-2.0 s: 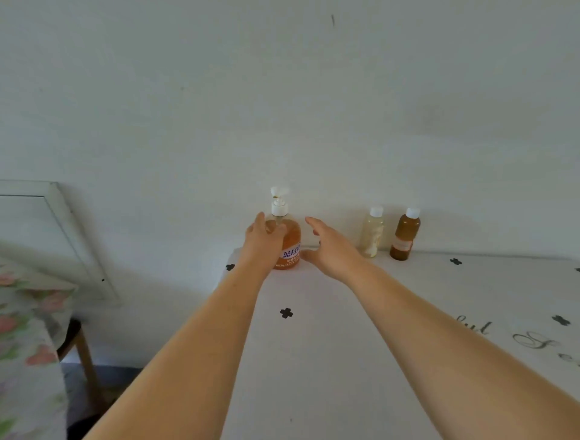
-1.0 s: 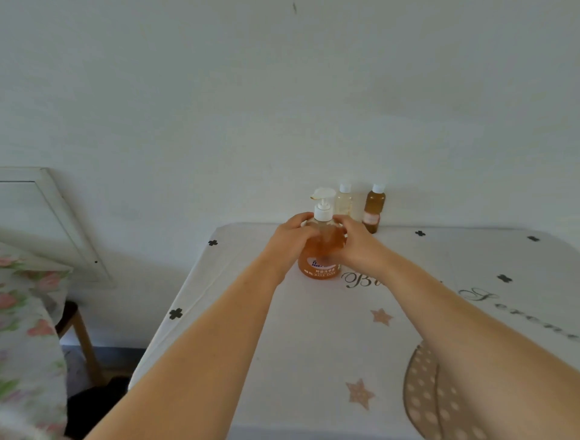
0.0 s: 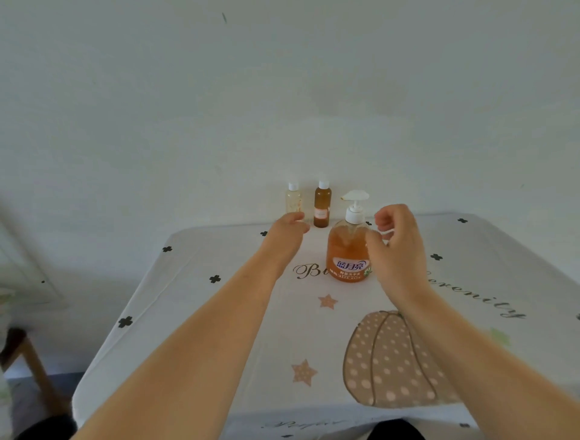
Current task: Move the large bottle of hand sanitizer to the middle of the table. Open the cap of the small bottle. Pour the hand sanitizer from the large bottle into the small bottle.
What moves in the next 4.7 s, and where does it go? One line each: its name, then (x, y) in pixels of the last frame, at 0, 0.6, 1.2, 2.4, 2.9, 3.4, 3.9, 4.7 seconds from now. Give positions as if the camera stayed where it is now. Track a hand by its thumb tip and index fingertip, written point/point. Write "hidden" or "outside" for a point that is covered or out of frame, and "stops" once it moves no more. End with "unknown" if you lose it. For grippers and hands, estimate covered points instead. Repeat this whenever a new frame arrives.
small clear bottle: (293, 201) (293, 201) (288, 212) (287, 252) (290, 258) (287, 268) (300, 260) (299, 247)
small white bottle cap: (293, 185) (293, 185) (288, 190) (301, 244) (322, 242) (346, 241) (406, 276) hidden
left hand: (306, 228)/(306, 214) (277, 197)/(275, 192) (291, 211)/(282, 199) (296, 264)/(287, 243) (301, 269)/(294, 245) (299, 260)/(290, 248) (310, 252)/(294, 240) (307, 240)/(293, 227)
right hand: (370, 228)/(375, 216) (302, 213)/(305, 201) (297, 216)/(296, 208) (299, 238)/(300, 245) (309, 242)/(313, 240) (348, 237)/(346, 234) (408, 278)/(401, 268) (340, 250)/(356, 218)

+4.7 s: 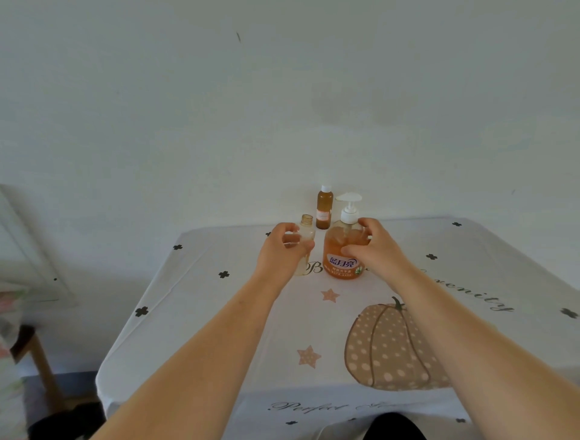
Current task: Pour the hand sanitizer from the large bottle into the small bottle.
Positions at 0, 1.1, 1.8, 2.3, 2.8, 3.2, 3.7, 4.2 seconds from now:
small clear bottle: (304, 244) (316, 215) (308, 219) stops
left hand: (312, 237)/(298, 226) (329, 217)/(318, 195) (309, 238)/(299, 213) (306, 234)/(300, 214) (304, 231)/(299, 213) (309, 232)/(299, 214) stops
right hand: (341, 248)/(356, 219) (344, 197)/(344, 188) (347, 201)/(341, 204) (340, 202)/(344, 210) (335, 200)/(340, 211) (338, 199)/(338, 201) unknown

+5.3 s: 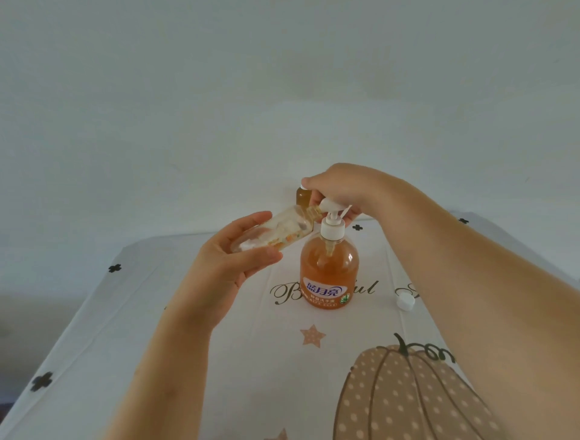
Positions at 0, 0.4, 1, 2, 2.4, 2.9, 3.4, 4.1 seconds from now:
left hand: (278, 260)/(274, 219) (282, 250)/(280, 222) (284, 256)/(280, 228) (284, 256)/(282, 224) (284, 251)/(282, 215) (287, 251)/(282, 217) (283, 252)/(282, 223) (289, 257)/(282, 214)
right hand: (306, 184)/(313, 209) (309, 181)/(316, 198) (317, 193)/(322, 205) (322, 186)/(323, 202) (313, 182)/(317, 205) (323, 196)/(325, 198) (321, 195)/(324, 205) (322, 191)/(324, 205)

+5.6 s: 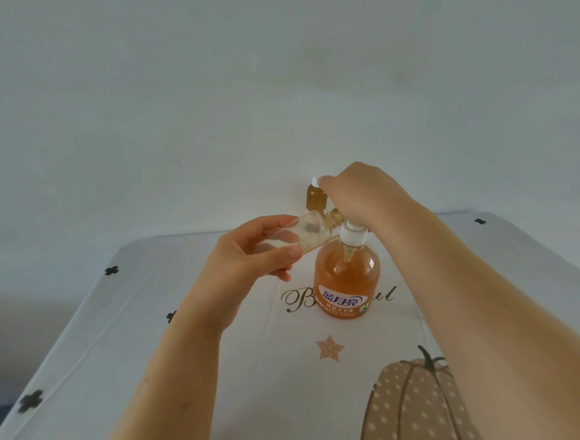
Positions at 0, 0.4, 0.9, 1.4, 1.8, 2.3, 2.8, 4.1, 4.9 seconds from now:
left hand: (298, 254)/(299, 224) (300, 259)/(299, 229) (298, 251)/(293, 232) (298, 251)/(294, 235) (304, 251)/(296, 233) (306, 252)/(295, 232) (300, 252)/(294, 233) (301, 255)/(293, 233) (305, 250)/(295, 226)
right hand: (329, 185)/(342, 204) (333, 185)/(343, 207) (329, 188)/(342, 207) (330, 196)/(343, 207) (329, 186)/(345, 203) (327, 184)/(339, 204) (332, 185)/(332, 209) (324, 185)/(326, 213) (321, 181)/(327, 205)

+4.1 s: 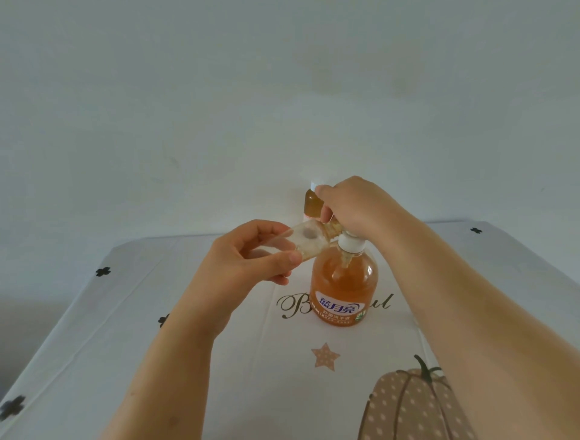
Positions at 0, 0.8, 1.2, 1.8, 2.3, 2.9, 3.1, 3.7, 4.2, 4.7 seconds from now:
left hand: (299, 260)/(291, 237) (303, 255)/(293, 230) (307, 264)/(291, 234) (303, 256)/(292, 226) (303, 259)/(292, 226) (306, 264)/(290, 237) (303, 255)/(302, 243) (299, 262)/(299, 242) (302, 258)/(300, 237) (301, 259)/(298, 237)
right hand: (323, 190)/(324, 218) (320, 185)/(326, 210) (317, 193)/(316, 221) (321, 182)/(324, 213) (325, 187)/(324, 210) (334, 195)/(329, 214) (330, 187)/(329, 207) (333, 197)/(327, 215) (333, 192)/(329, 208) (333, 196)/(329, 212)

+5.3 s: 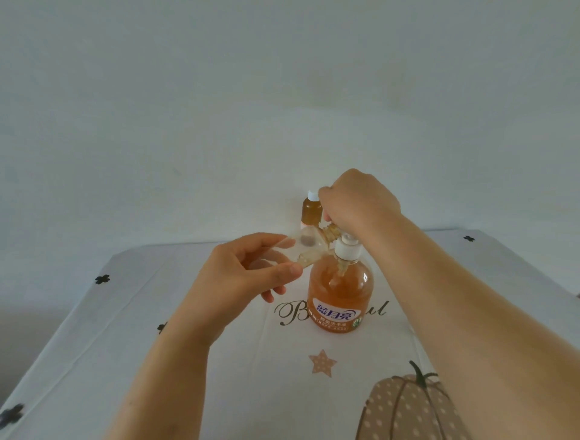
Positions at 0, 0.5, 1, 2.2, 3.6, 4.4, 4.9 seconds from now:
right hand: (332, 200)/(327, 213) (333, 205)/(327, 216) (329, 209)/(323, 224) (322, 203)/(322, 220) (328, 195)/(326, 211) (321, 205)/(320, 222) (324, 194)/(328, 212)

